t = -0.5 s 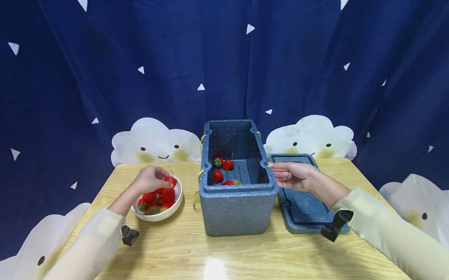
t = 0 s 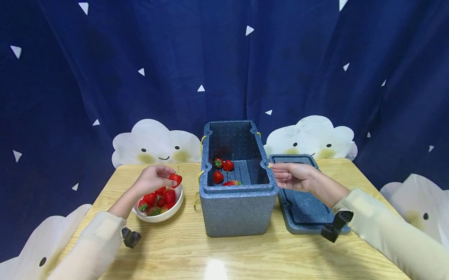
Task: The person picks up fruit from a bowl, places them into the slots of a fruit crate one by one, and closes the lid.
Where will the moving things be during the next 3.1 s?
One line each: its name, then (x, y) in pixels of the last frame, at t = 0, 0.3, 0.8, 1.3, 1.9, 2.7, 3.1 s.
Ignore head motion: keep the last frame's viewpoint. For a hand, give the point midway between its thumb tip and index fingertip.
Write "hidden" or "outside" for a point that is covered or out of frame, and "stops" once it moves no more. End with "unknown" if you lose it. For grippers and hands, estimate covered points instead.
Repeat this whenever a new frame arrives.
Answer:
red cherry with stem: (175, 180) (177, 176) (182, 164) (184, 158) (192, 147) (212, 127) (221, 118)
left hand: (178, 177) (179, 174) (183, 162) (186, 156) (193, 145) (214, 125) (224, 115)

